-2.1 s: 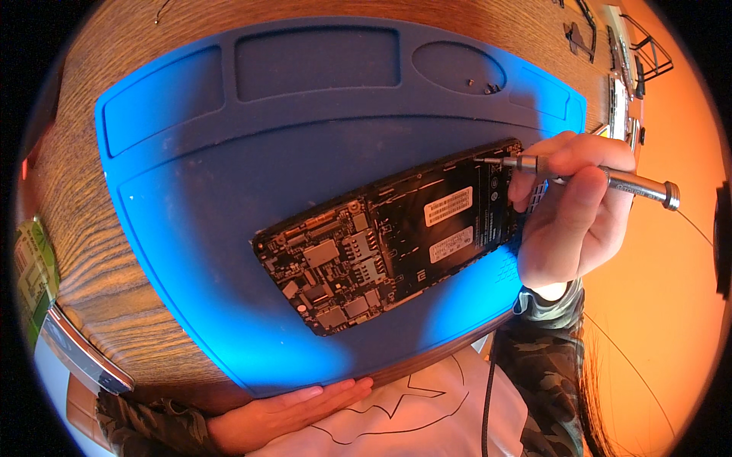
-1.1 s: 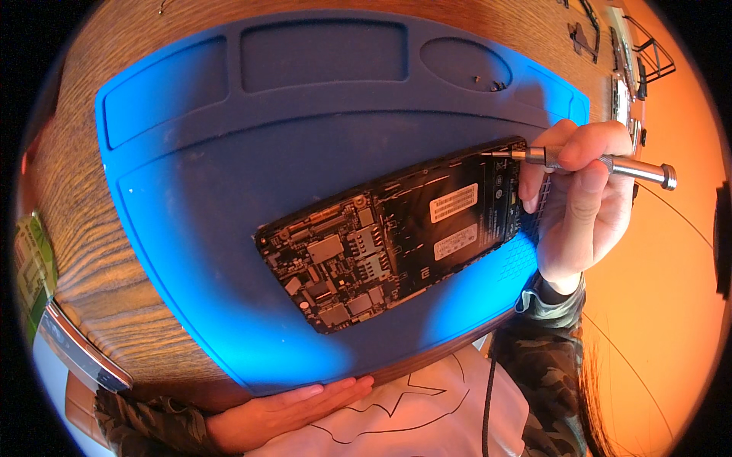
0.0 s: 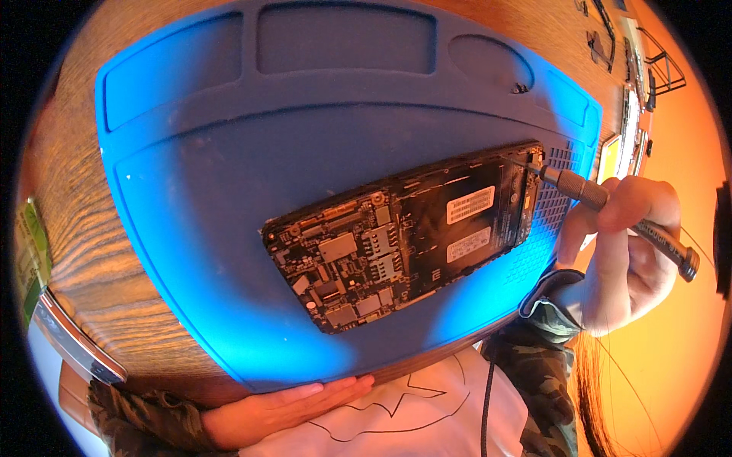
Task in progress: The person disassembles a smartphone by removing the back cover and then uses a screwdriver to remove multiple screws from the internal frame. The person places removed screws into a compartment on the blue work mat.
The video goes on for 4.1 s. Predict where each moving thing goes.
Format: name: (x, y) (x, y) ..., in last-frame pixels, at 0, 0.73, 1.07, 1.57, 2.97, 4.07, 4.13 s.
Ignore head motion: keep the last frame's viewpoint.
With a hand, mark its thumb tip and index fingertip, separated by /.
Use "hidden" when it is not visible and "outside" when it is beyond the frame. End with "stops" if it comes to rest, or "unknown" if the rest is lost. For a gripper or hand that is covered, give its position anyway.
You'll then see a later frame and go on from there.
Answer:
right hand: (623, 227)/(605, 216) (649, 217)/(624, 164) (620, 205)/(618, 161) (590, 198)/(601, 162) (603, 205)/(619, 171) (590, 204)/(602, 175) (592, 208)/(604, 178)

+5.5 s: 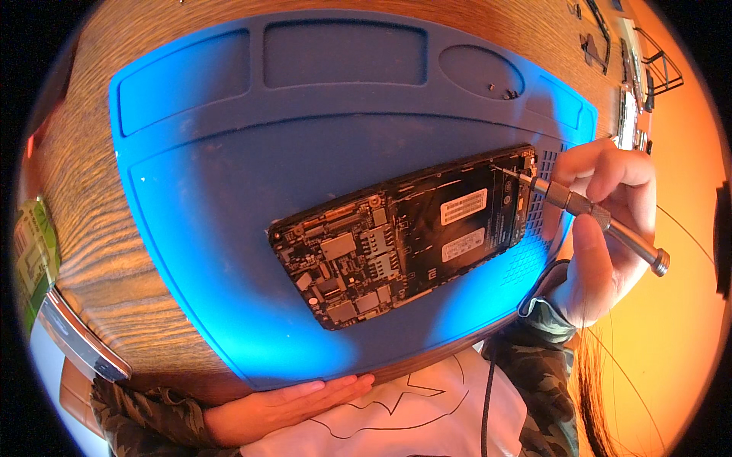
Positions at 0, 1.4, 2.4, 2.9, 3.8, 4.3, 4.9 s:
silver precision screwdriver: (588, 209) (594, 202) (619, 167) (594, 136) (603, 209) (600, 165) (631, 165)
tiny screw: hidden (499, 179) (528, 114) (499, 90) hidden hidden hidden
right hand: (586, 203)/(588, 183) (592, 197)/(594, 173) (634, 173)/(628, 135) (592, 137)/(592, 103) (599, 205)/(591, 182) (592, 157)/(567, 145) (622, 163)/(611, 138)

